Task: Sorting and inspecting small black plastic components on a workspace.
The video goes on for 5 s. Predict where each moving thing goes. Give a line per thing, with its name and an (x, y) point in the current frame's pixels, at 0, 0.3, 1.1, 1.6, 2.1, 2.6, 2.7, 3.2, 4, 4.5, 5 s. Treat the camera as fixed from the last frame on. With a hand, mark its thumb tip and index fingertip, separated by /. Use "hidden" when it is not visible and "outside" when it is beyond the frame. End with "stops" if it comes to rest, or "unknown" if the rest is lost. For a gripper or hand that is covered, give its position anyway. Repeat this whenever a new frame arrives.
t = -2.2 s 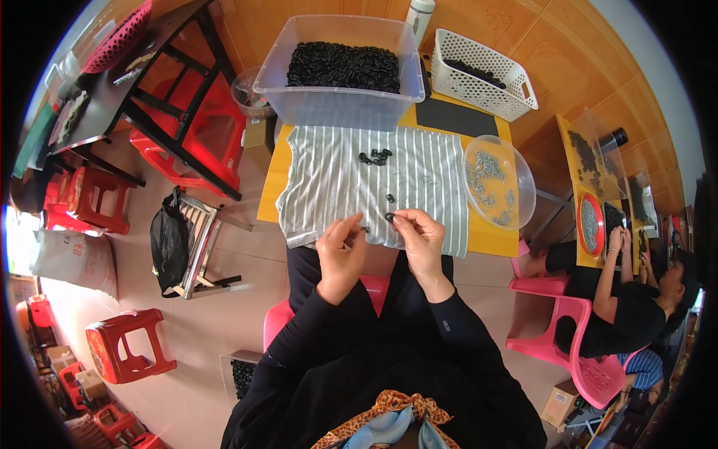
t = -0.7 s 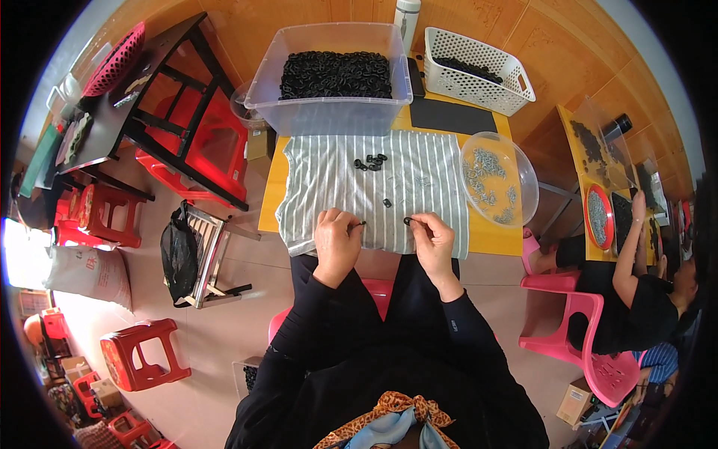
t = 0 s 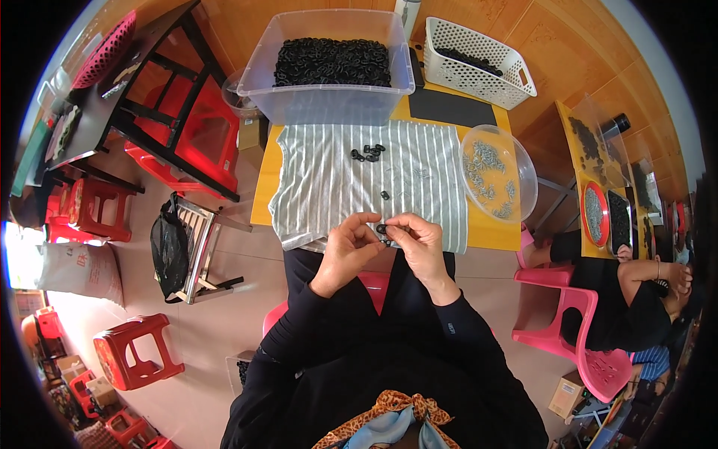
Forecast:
black plastic oval shell: (381, 229) (382, 229) (381, 232) (383, 233) (387, 233) (388, 238) (390, 236) (495, 40) hidden hidden hidden
left hand: (381, 247)/(380, 220) (378, 245)/(381, 225) (377, 240)/(380, 226) (379, 241)/(382, 227) (382, 242)/(385, 227) (385, 243)/(387, 232) (384, 242)/(386, 230) (380, 236)/(380, 221) (379, 234)/(381, 224) (370, 227)/(369, 217) (379, 233)/(383, 228)
right hand: (390, 227)/(387, 224) (390, 228)/(388, 225) (388, 230)/(385, 229) (391, 233)/(387, 232) (390, 243)/(391, 228) (391, 241)/(395, 235) (393, 242)/(393, 236) (482, 87)/(482, 78) (373, 158)/(383, 158) (388, 208)/(396, 209) (388, 240)/(387, 236)

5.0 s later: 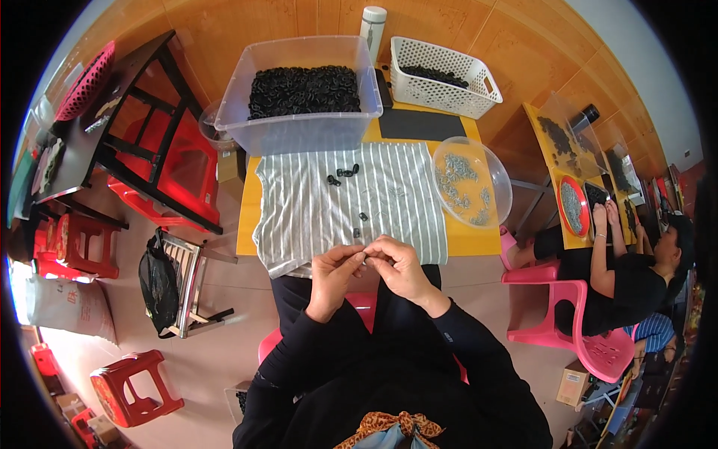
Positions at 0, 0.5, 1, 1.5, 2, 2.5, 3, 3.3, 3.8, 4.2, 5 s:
small black plastic insert: (363, 262) (361, 249) (364, 253) (365, 253) (362, 256) (354, 248) (355, 247) (356, 245) (356, 249) (357, 250) (365, 256)
black plastic oval shell: (348, 173) (348, 173) (348, 173) (348, 173) (348, 173) (348, 173) (348, 173) (351, 179) (395, 219) (392, 219) (396, 228)
left hand: (361, 253)/(364, 248) (355, 251)/(359, 244) (360, 257)/(361, 240) (360, 258)/(360, 241) (358, 257)/(358, 241) (351, 250)/(349, 235) (351, 249)/(349, 235) (351, 248)/(350, 234) (351, 250)/(350, 237) (352, 252)/(351, 238) (361, 258)/(362, 242)
right hand: (371, 259)/(369, 256) (392, 216)/(390, 212) (369, 242)/(367, 241) (365, 243)/(365, 245) (365, 246)/(363, 246) (366, 234)/(361, 228) (359, 175)/(357, 167) (357, 184)/(354, 178) (399, 223)/(397, 217) (396, 227)/(397, 217) (403, 227)/(399, 223)

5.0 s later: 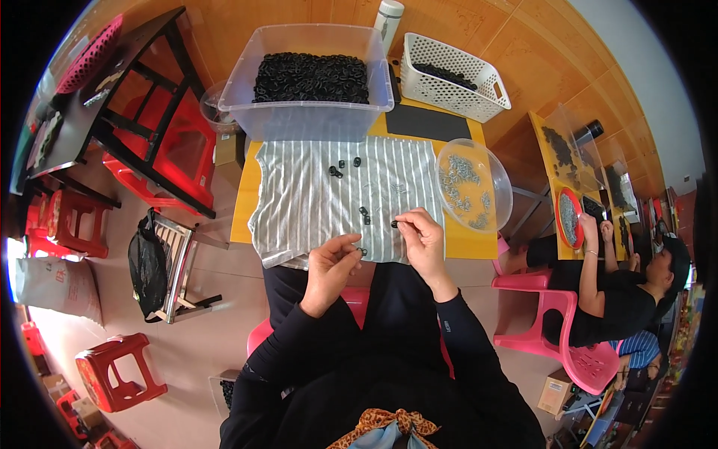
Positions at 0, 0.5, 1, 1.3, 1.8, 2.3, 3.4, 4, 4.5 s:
black plastic oval shell: (395, 224) (395, 226) (395, 227) (394, 228) (369, 244) (363, 250) (366, 249) (369, 255) hidden
left hand: (358, 253)/(360, 237) (358, 253)/(359, 237) (357, 253)/(358, 237) (358, 254)/(359, 238) (364, 261)/(366, 240) (360, 260)/(364, 241) (360, 255)/(363, 241) (364, 260)/(366, 250) (364, 260)/(363, 241)
right hand: (402, 224)/(399, 220) (409, 231)/(396, 222) (408, 223)/(406, 218) (397, 229)/(398, 224) (375, 243)/(372, 242) (372, 249)/(369, 248) (370, 258)/(368, 244) (373, 260)/(373, 250) (449, 157)/(448, 147)

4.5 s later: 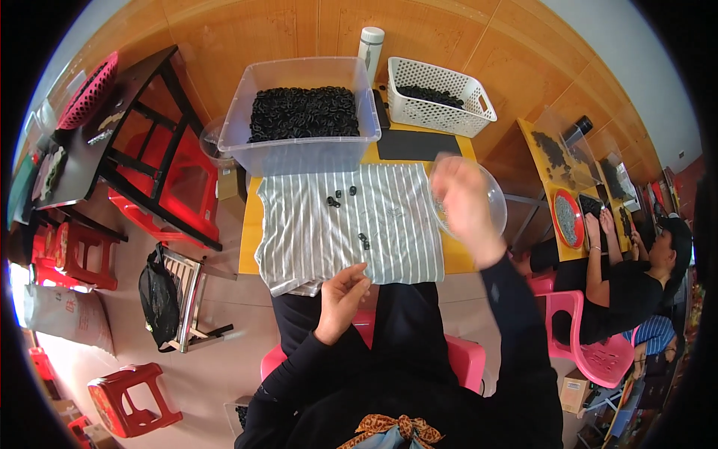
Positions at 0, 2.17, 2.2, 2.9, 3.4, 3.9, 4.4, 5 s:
small black plastic insert: (338, 193) (363, 271) (363, 270) (363, 272) (365, 273) (366, 275) (366, 278) (358, 269)
left hand: (368, 281)/(366, 264) (358, 272)/(360, 262) (358, 271)/(360, 261) (358, 273)/(360, 262) (361, 273)/(362, 261) (363, 275)/(363, 261) (361, 279)/(362, 262) (356, 269)/(355, 254)
right hand: (441, 176)/(439, 166) (382, 232)/(383, 231) (381, 233)/(383, 232) (383, 236)/(382, 236) (373, 267)/(375, 268) (374, 268)/(367, 266) (373, 269)/(361, 265) (364, 189)/(358, 183)

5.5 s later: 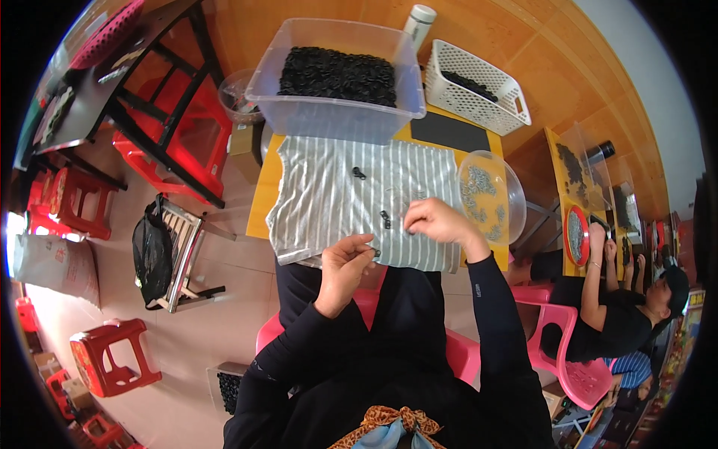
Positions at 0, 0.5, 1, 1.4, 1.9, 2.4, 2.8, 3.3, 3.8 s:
small black plastic insert: (376, 253) (381, 257) (386, 261) (384, 260) (384, 256) (388, 257) stops
black plastic oval shell: (409, 230) (407, 229) (387, 246) (383, 250) (385, 252) (388, 255) stops
left hand: (372, 253)/(373, 238) (375, 256)/(376, 244) (379, 262)/(380, 243) (377, 260)/(380, 244) (379, 256)/(380, 243) (382, 260)/(383, 246) (382, 261)/(384, 247) (384, 262)/(385, 248) (384, 264)/(386, 254)
right hand: (411, 226)/(408, 221) (415, 230)/(417, 225) (394, 246)/(390, 241) (391, 249)/(387, 245) (388, 261)/(387, 244) (391, 264)/(390, 245) (390, 264)/(390, 245) (393, 264)/(392, 247) (395, 264)/(392, 253)

